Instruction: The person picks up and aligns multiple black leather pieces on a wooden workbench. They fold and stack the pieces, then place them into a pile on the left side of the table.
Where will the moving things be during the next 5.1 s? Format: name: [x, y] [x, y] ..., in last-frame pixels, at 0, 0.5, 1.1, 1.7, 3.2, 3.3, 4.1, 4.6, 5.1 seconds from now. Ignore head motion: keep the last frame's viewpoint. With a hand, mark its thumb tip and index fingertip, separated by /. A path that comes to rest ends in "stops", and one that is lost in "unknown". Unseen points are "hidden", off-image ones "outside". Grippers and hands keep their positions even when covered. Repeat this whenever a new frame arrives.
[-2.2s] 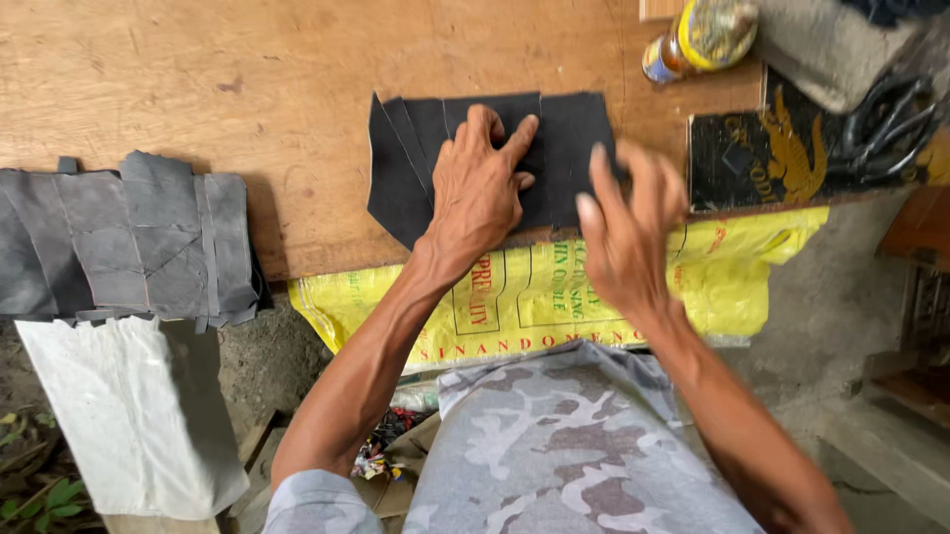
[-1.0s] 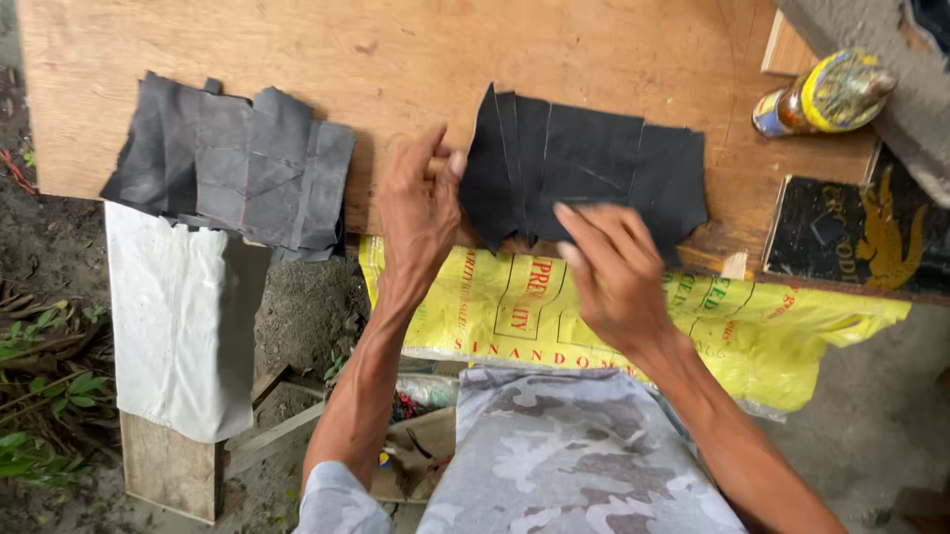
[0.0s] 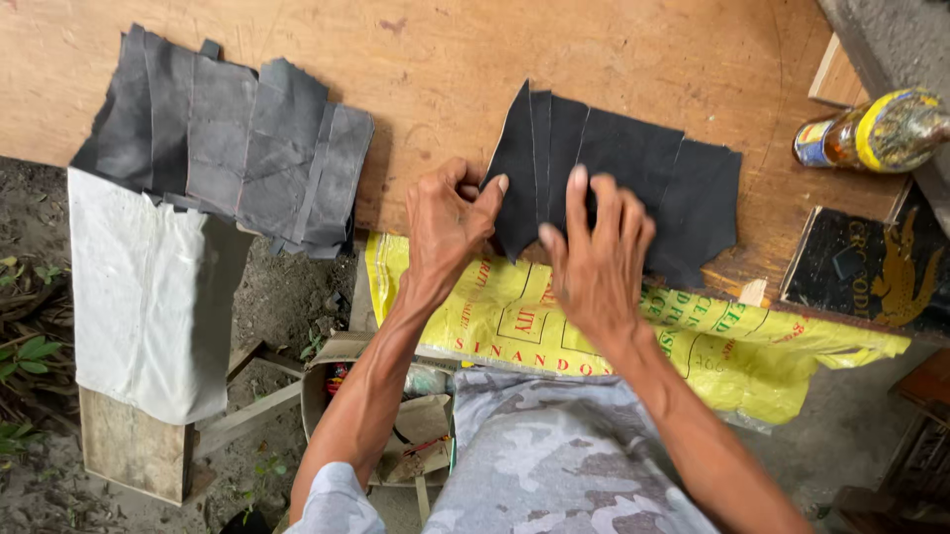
small black square piece: [848, 263] [848, 263] [848, 263] hidden hidden [557, 108] hidden hidden hidden
left hand: [500, 179]/[486, 192] [503, 178]/[483, 187] [501, 177]/[480, 185] [503, 181]/[483, 179] [505, 215]/[508, 170] [506, 218]/[510, 173] [513, 216]/[516, 171] stops
right hand: [552, 227]/[582, 176] [538, 175]/[559, 120] [533, 166]/[546, 108] [552, 241]/[572, 191] [542, 119]/[548, 123] [545, 124]/[553, 133] [530, 169]/[532, 170] [576, 199]/[578, 201] [578, 221]/[582, 222]

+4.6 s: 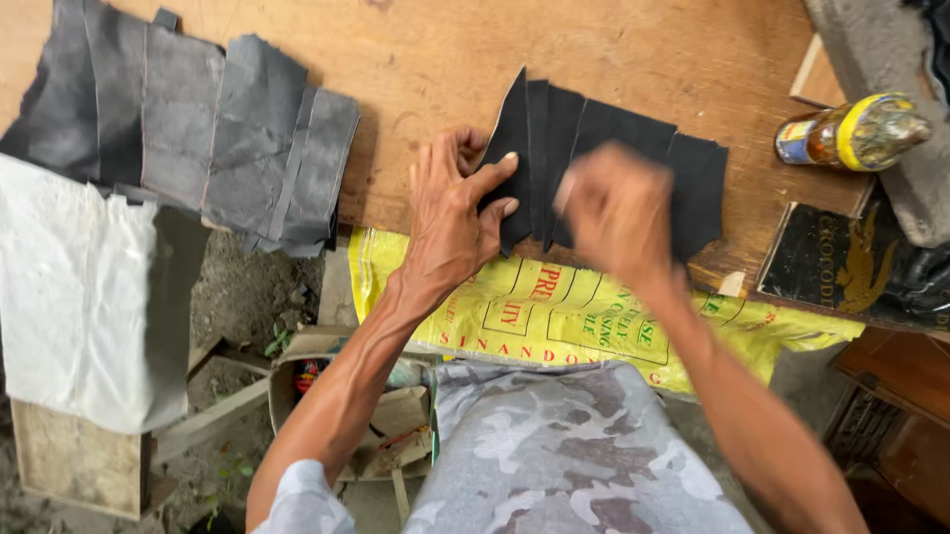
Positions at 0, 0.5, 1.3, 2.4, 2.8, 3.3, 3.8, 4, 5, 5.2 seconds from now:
black patchwork leather panel: [606, 171] [606, 171] [606, 171] [259, 52] [227, 66] [220, 128] stops
small black square piece: hidden hidden hidden [688, 163] [633, 159] [606, 165] [585, 99] stops
left hand: [508, 212]/[513, 165] [506, 208]/[511, 161] [502, 210]/[508, 163] [208, 221]/[146, 183] [121, 143]/[69, 96] [115, 189]/[6, 130] outside outside outside outside
right hand: [569, 193]/[571, 196] [563, 214]/[566, 216] [555, 193]/[558, 196] [696, 164]/[706, 164] [638, 162]/[653, 154] [610, 169]/[622, 159] [602, 43]/[600, 42] outside outside outside

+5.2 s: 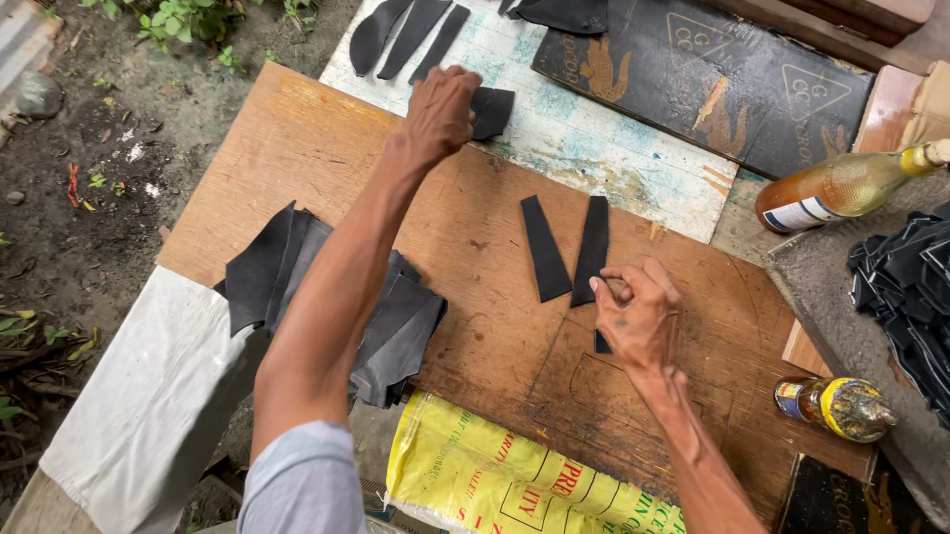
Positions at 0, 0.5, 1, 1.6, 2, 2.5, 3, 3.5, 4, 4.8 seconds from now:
shorter tapered black leather strip: [545, 248] [545, 248] [546, 279] [571, 453] [579, 455] [578, 451] [576, 450] stops
longer tapered black leather strip: [591, 249] [597, 235] [589, 260] [664, 421] [641, 415] [629, 421] stops
wide rectangular black leather piece: [475, 111] [492, 121] [478, 231] [478, 231] [478, 231] [478, 231] hidden hidden hidden hidden
left hand: [461, 105]/[477, 92] [483, 114]/[472, 69] [537, 257]/[524, 206] [574, 412]/[576, 384] [580, 467]/[585, 412] [580, 465]/[587, 411] [579, 468]/[587, 410] [579, 473]/[587, 414] [580, 473]/[587, 414] [585, 465]/[585, 411]
right hand: [593, 285]/[599, 278] [549, 287]/[553, 259] [583, 288]/[609, 269] [650, 457]/[655, 439] [619, 474]/[634, 436] [618, 480]/[626, 438] [614, 480]/[625, 438] [609, 479]/[622, 439] stops

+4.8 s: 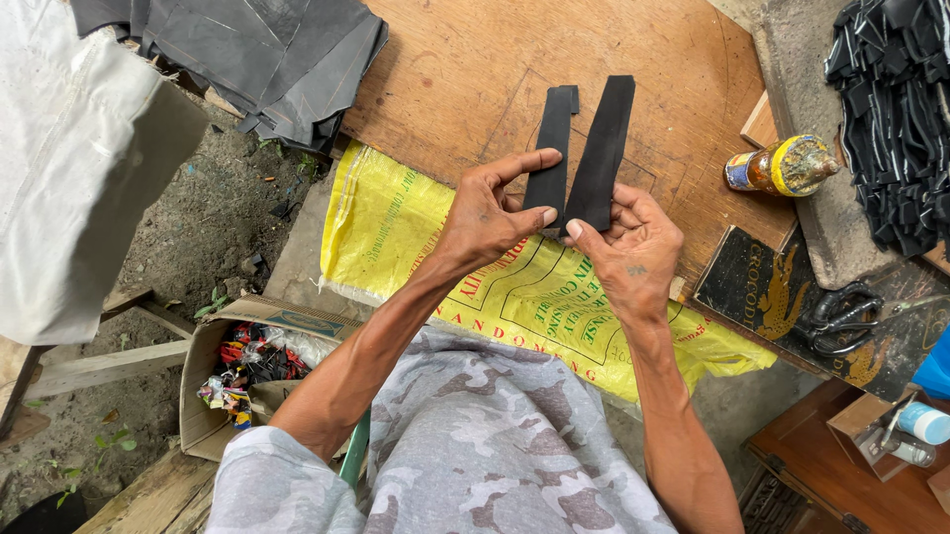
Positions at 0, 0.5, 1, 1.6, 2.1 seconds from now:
right hand: [573, 222]/[594, 187] [568, 227]/[618, 166] [591, 222]/[592, 173] [570, 231]/[587, 186] [566, 235]/[580, 189]

